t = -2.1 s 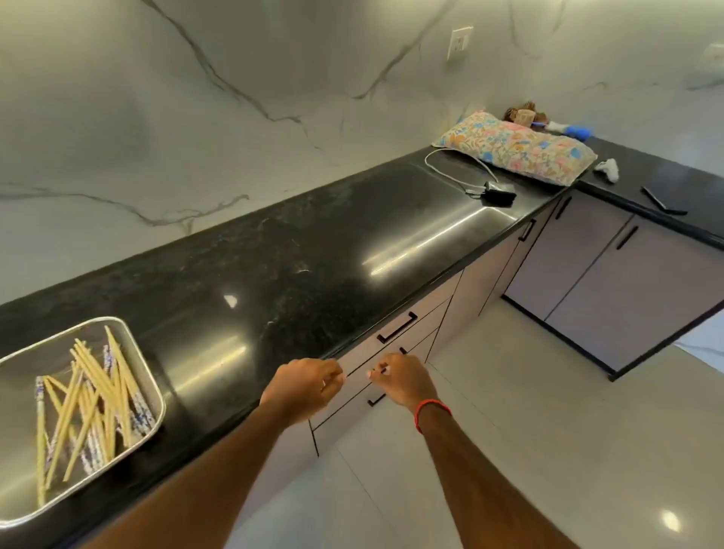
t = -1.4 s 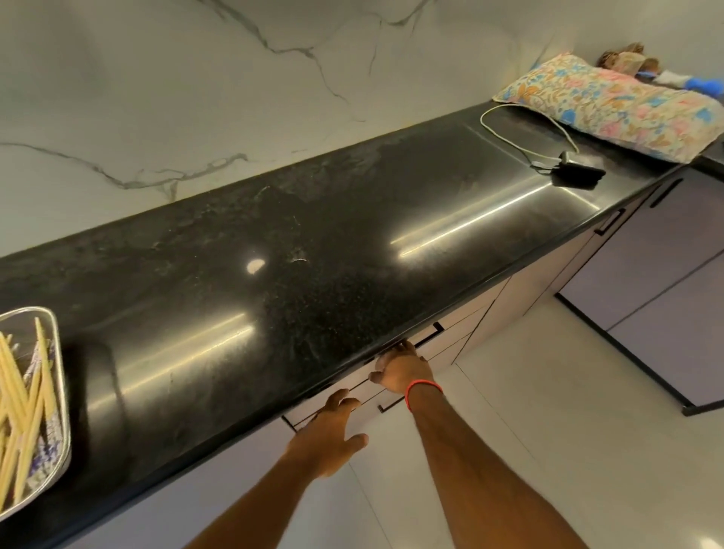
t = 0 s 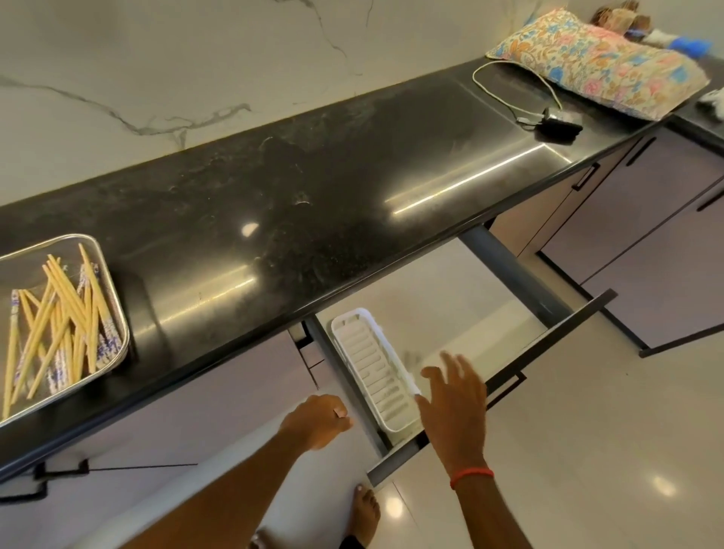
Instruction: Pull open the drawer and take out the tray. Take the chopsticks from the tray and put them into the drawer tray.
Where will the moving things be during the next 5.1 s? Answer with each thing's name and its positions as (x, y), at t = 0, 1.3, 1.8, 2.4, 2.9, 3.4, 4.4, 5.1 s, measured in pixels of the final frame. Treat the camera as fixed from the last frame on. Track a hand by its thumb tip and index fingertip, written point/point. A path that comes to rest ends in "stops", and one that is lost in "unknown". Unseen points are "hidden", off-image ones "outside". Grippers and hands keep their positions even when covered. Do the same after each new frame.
left hand: (348, 414)/(335, 414) (281, 390)/(272, 334) (128, 362)/(135, 310) (10, 328)/(11, 298) (25, 307)/(2, 285) outside outside outside
right hand: (405, 400)/(416, 380) (290, 408)/(330, 355) (126, 371)/(193, 317) (35, 318)/(56, 297) (53, 298)/(60, 290) (37, 297)/(30, 282) (28, 294)/(31, 276) outside

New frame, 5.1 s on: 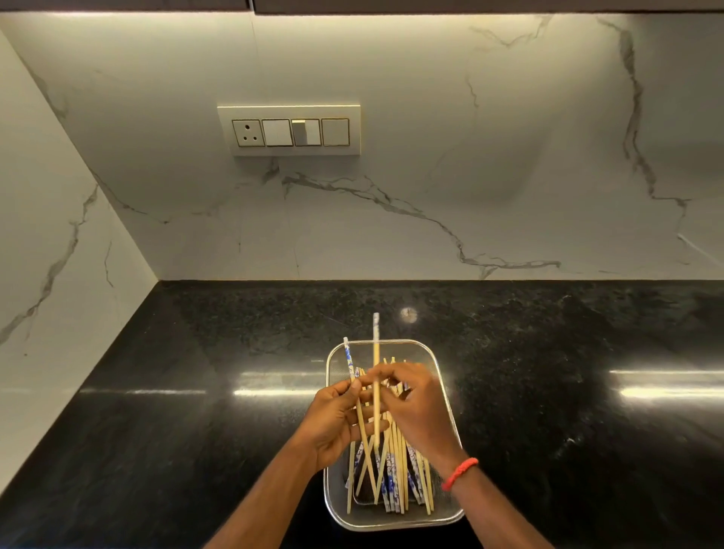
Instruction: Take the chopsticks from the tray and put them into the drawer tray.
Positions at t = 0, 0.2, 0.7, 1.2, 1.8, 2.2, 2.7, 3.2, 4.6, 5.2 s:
bunch of blue-patterned wooden chopsticks: (362, 419) (361, 419) (359, 421) (355, 419) (356, 426) (372, 449) (411, 493) outside outside outside
left hand: (360, 385)/(374, 387) (359, 387)/(373, 386) (362, 391)/(370, 390) (360, 389)/(369, 388) (364, 397)/(378, 398) (380, 418)/(395, 422) (425, 461)/(442, 471) (507, 518)/(527, 530) outside outside
right hand: (376, 384)/(366, 375) (369, 423)/(348, 406) (396, 406)/(393, 385) (399, 380)/(397, 376) (354, 431)/(350, 426) (365, 453)/(366, 441) (405, 500)/(423, 476) outside/(517, 521) outside outside

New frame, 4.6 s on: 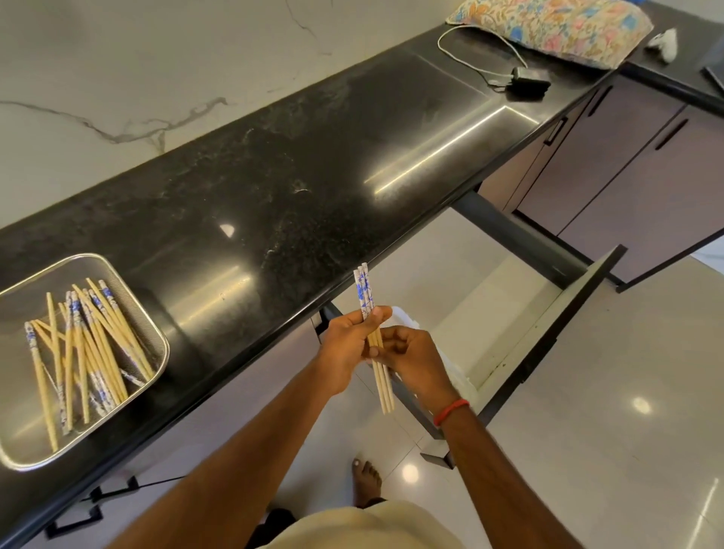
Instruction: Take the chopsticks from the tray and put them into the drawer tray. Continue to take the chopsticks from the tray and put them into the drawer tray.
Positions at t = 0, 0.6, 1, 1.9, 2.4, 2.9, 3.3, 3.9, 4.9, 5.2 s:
bunch of blue-patterned wooden chopsticks: (374, 338) (419, 353) (412, 367) (406, 371) (407, 369) (407, 373) (409, 372) hidden hidden hidden
left hand: (380, 310)/(390, 310) (361, 334)/(368, 336) (342, 343)/(352, 349) (327, 360)/(338, 368) (321, 366)/(332, 374) (307, 369)/(319, 376) (302, 382)/(314, 387) (246, 347)/(263, 353) outside outside
right hand: (372, 348)/(374, 338) (418, 362)/(421, 365) (428, 371)/(422, 377) (419, 370)/(418, 375) (414, 371)/(413, 374) (411, 369)/(412, 377) (407, 367)/(409, 376) (379, 368)/(374, 355) (30, 387)/(37, 364) (33, 407)/(34, 377)

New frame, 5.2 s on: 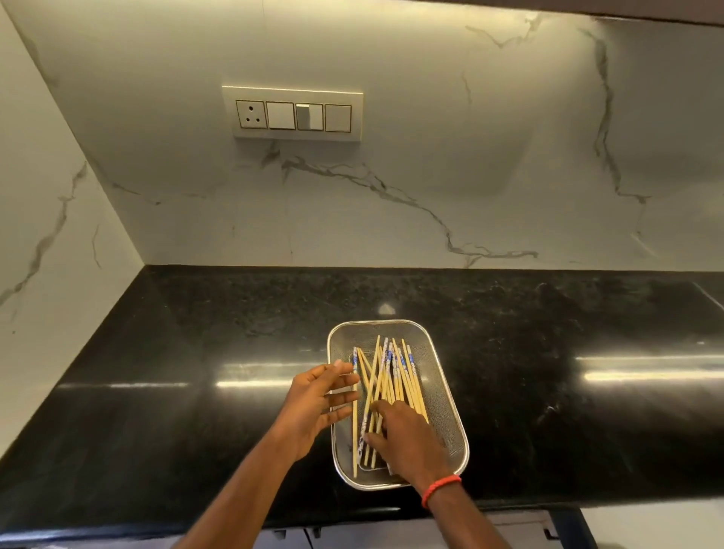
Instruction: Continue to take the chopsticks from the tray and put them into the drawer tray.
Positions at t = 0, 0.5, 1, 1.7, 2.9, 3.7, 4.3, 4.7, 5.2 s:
bunch of blue-patterned wooden chopsticks: hidden (388, 395) (346, 392) (339, 395) (349, 402) (363, 404) (412, 430) (463, 465) outside
left hand: (339, 364)/(353, 370) (355, 365)/(363, 370) (350, 378)/(356, 375) (344, 383)/(349, 378) (348, 393)/(354, 386) (362, 401)/(366, 393) (415, 425)/(421, 418) (471, 462)/(477, 451) (586, 548)/(593, 539)
right hand: (361, 430)/(368, 404) (381, 415)/(391, 387) (371, 413)/(375, 407) (390, 427)/(402, 399) (390, 428)/(399, 402) (370, 429)/(371, 423) (410, 454)/(415, 459) (484, 443)/(481, 435) (585, 506)/(580, 506)

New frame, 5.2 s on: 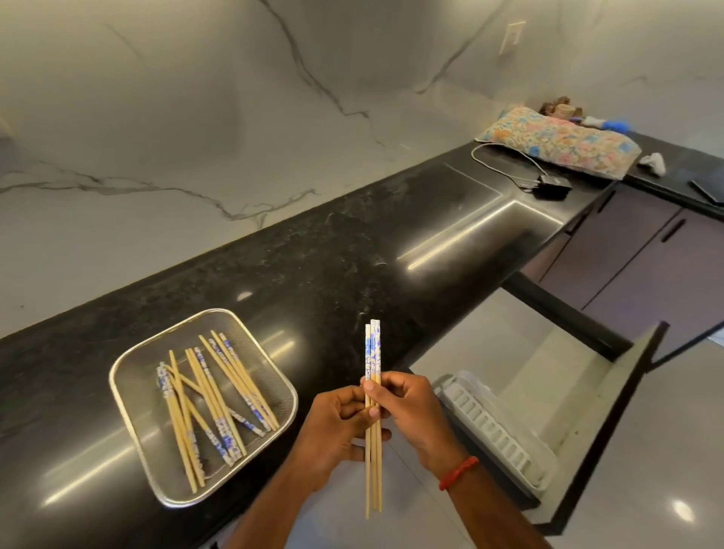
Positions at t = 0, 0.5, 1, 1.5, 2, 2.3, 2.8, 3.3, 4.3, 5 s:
bunch of blue-patterned wooden chopsticks: (373, 417) (453, 424) (498, 415) (529, 379) (505, 421) (498, 430) (496, 432) (498, 429) (499, 431) (508, 438)
left hand: (378, 407)/(382, 397) (453, 422)/(451, 417) (490, 446)/(489, 443) (479, 424)/(480, 430) (477, 428)/(470, 437) (478, 427)/(471, 435) (471, 431)/(466, 440) (462, 444)/(460, 452) (455, 439)/(456, 446) (440, 425)/(445, 435)
right hand: (365, 380)/(362, 382) (439, 390)/(431, 391) (480, 401)/(476, 392) (511, 379)/(513, 382) (498, 418)/(492, 414) (498, 419)/(490, 416) (503, 427)/(497, 427) (504, 428)/(498, 428) (508, 435)/(505, 433) (482, 395)/(484, 389)

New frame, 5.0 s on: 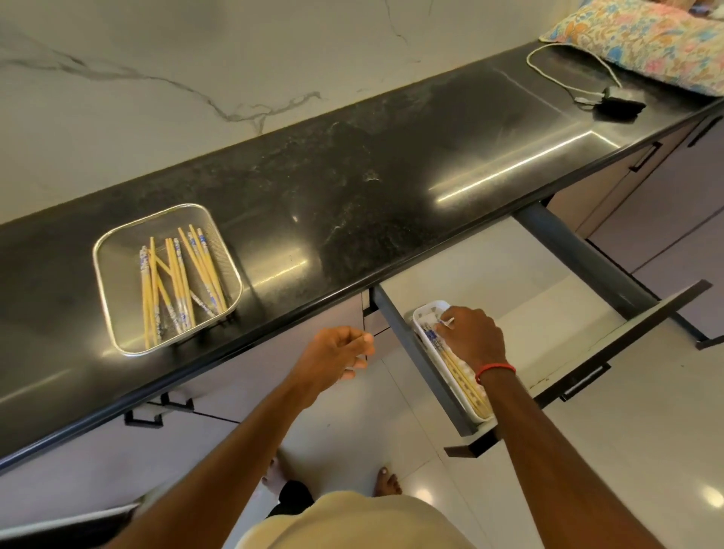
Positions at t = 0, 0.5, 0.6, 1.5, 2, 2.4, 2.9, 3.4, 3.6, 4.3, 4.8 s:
bunch of blue-patterned wooden chopsticks: hidden hidden hidden hidden (196, 270) (133, 269) (111, 283) (103, 283) (104, 283) (106, 284) (115, 284)
left hand: (368, 335)/(372, 345) (278, 290)/(287, 295) (249, 286)/(260, 292) (146, 261)/(160, 264) (126, 262)/(140, 264) (112, 259)/(128, 261) (107, 269)/(119, 269) (99, 266)/(113, 268) (98, 266)/(115, 269) (108, 273)/(122, 271) (110, 272)/(123, 270)
right hand: (438, 322)/(445, 318) (362, 274)/(367, 268) (344, 268)/(347, 261) (187, 265)/(195, 247) (193, 277)/(186, 259) (130, 283)/(126, 256) (184, 272)/(182, 254) (180, 269)/(181, 257) (144, 240)/(139, 230) (106, 260)/(90, 245) (186, 277)/(177, 253)

